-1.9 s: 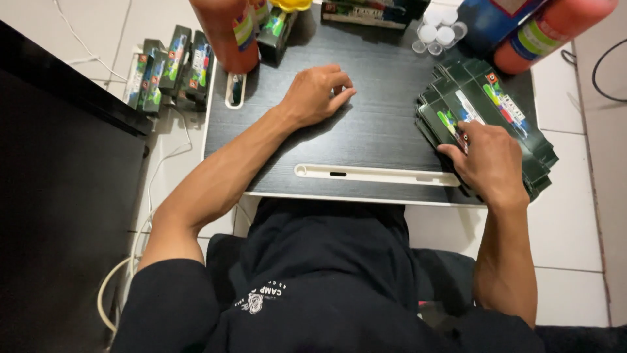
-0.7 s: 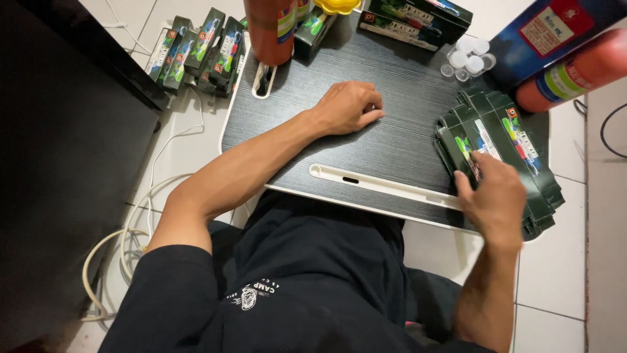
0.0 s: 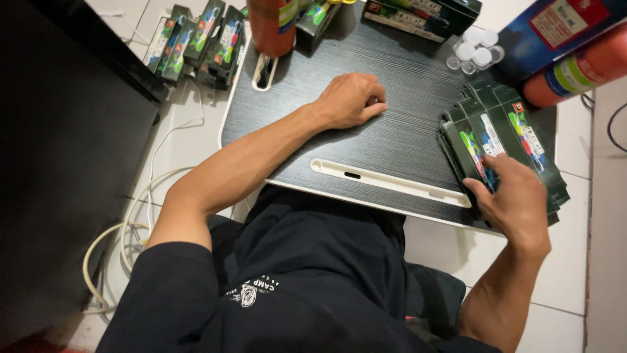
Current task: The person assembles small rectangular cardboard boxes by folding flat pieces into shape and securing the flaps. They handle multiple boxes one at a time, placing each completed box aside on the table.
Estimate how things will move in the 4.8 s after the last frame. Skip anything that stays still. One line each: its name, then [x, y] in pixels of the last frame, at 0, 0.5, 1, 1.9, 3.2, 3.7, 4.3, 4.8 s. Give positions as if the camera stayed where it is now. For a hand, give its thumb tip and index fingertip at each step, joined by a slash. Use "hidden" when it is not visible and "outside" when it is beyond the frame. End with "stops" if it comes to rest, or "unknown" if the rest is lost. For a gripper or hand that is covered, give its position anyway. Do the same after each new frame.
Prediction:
dark green printed cardboard box blank with white inside: [500, 149] [509, 150] [511, 146] [616, 135] [381, 91] [371, 87] [372, 83] [372, 93]
left hand: [386, 107]/[378, 106] [385, 108]/[383, 105] [387, 110]/[383, 105] [386, 111]/[382, 108] [397, 119]/[392, 100] [381, 135]/[370, 126] [380, 127]/[373, 122] [374, 135]/[367, 132]
right hand: [469, 182]/[486, 160] [495, 177]/[491, 164] [485, 170]/[499, 169] outside [403, 128]/[397, 118] [389, 125]/[395, 128] [387, 123]/[396, 124] [389, 126]/[393, 123]

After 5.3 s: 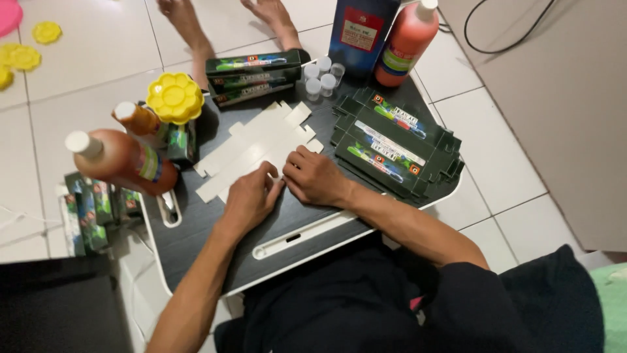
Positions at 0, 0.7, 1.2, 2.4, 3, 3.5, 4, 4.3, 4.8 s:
dark green printed cardboard box blank with white inside: [258, 152] [251, 148] [248, 147] [248, 148] [249, 147] [247, 147] [246, 148] [246, 150] [243, 153]
left hand: [281, 183]/[275, 175] [275, 173]/[275, 166] [276, 173]/[280, 163] [281, 172]/[277, 171] [281, 172]/[281, 168] [282, 174]/[270, 152] [282, 176]/[269, 149] [277, 170]/[268, 150] [277, 172]/[266, 151]
right hand: [281, 175]/[289, 175] [278, 176]/[284, 174] [280, 173]/[285, 172] [288, 162]/[285, 155] [291, 144]/[290, 129] [295, 146]/[290, 127] [293, 154]/[288, 142] [284, 170]/[286, 157] [275, 202]/[283, 186]

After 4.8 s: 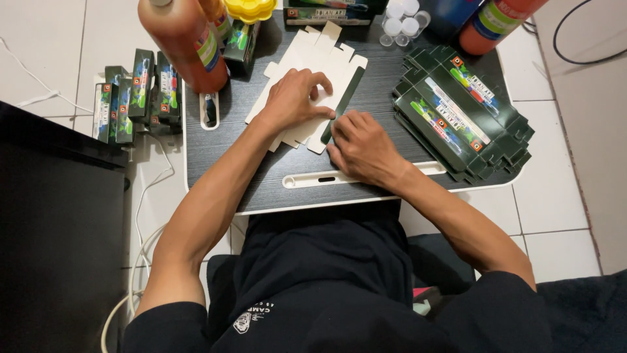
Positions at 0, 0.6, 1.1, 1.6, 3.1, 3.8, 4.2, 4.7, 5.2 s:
left hand: [333, 118]/[328, 94] [332, 118]/[328, 94] [330, 121]/[328, 96] [334, 140]/[330, 94] [329, 136]/[329, 100] [338, 117]/[324, 98] [336, 109]/[325, 99] [334, 104]/[324, 97] [340, 113]/[323, 97]
right hand: [326, 145]/[336, 134] [317, 164]/[321, 155] [329, 134]/[349, 115] [335, 124]/[357, 106] [354, 59]/[376, 66] [350, 81]/[367, 75] [339, 110]/[356, 103] [324, 137]/[344, 130] [325, 140]/[345, 137]

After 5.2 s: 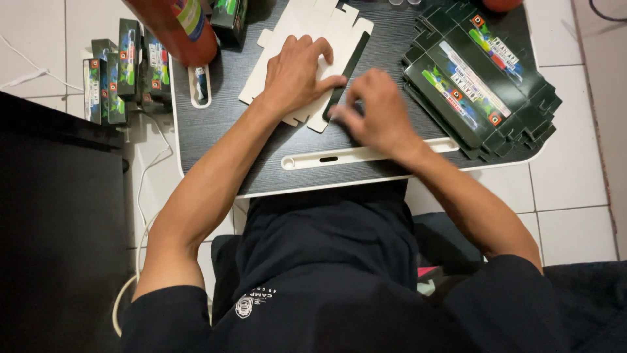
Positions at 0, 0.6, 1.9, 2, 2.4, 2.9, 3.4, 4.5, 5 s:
dark green printed cardboard box blank with white inside: [308, 62] [309, 61] [320, 71] [316, 69] [310, 65] [310, 74] stops
left hand: [346, 80]/[326, 63] [347, 87]/[331, 64] [341, 59]/[323, 63] [333, 65]/[320, 41] [330, 65]/[318, 58] [333, 97]/[332, 59] [333, 96]/[331, 61] [331, 87]/[333, 61] [332, 84]/[332, 61]
right hand: [329, 111]/[351, 107] [353, 62]/[378, 43] [353, 47]/[360, 38] [339, 61]/[346, 46] [337, 65]/[345, 49] [330, 84]/[338, 50] [335, 50]/[362, 31] [337, 58]/[362, 55] [332, 85]/[358, 81]

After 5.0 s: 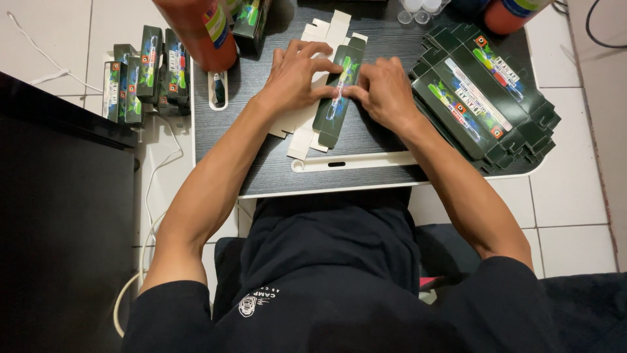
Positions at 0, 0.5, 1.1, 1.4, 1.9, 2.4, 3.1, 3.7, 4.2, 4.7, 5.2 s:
left hand: [339, 94]/[340, 72] [339, 95]/[340, 73] [333, 117]/[341, 71] [332, 117]/[341, 71] [331, 117]/[342, 73] [333, 117]/[341, 72] [333, 104]/[338, 72] [341, 104]/[337, 74] [347, 106]/[328, 86] [328, 73]/[318, 59] [332, 108]/[319, 52]
right hand: [340, 95]/[365, 92] [329, 134]/[352, 129] [332, 133]/[361, 111] [341, 104]/[370, 85] [348, 71]/[382, 60] [355, 49]/[384, 57] [343, 83]/[369, 78] [325, 134]/[360, 119] [324, 123]/[359, 115] [324, 116]/[335, 74] [330, 111]/[333, 88]

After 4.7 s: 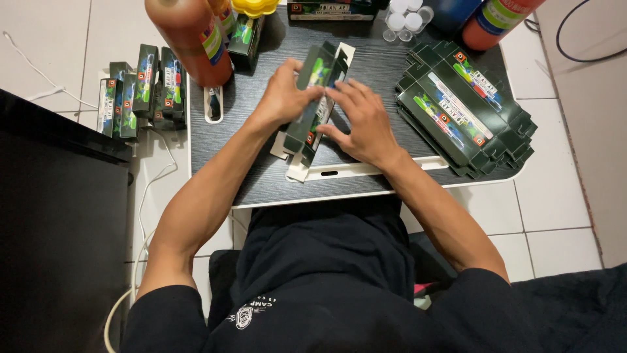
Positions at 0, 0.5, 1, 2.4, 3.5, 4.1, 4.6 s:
left hand: [320, 89]/[310, 76] [324, 121]/[310, 69] [330, 122]/[309, 72] [321, 109]/[309, 73] stops
right hand: [317, 129]/[327, 89] [323, 124]/[324, 102] [323, 112]/[327, 99] [337, 69]/[357, 70] [321, 123]/[340, 123] [312, 156]/[335, 148] [313, 156]/[339, 134]

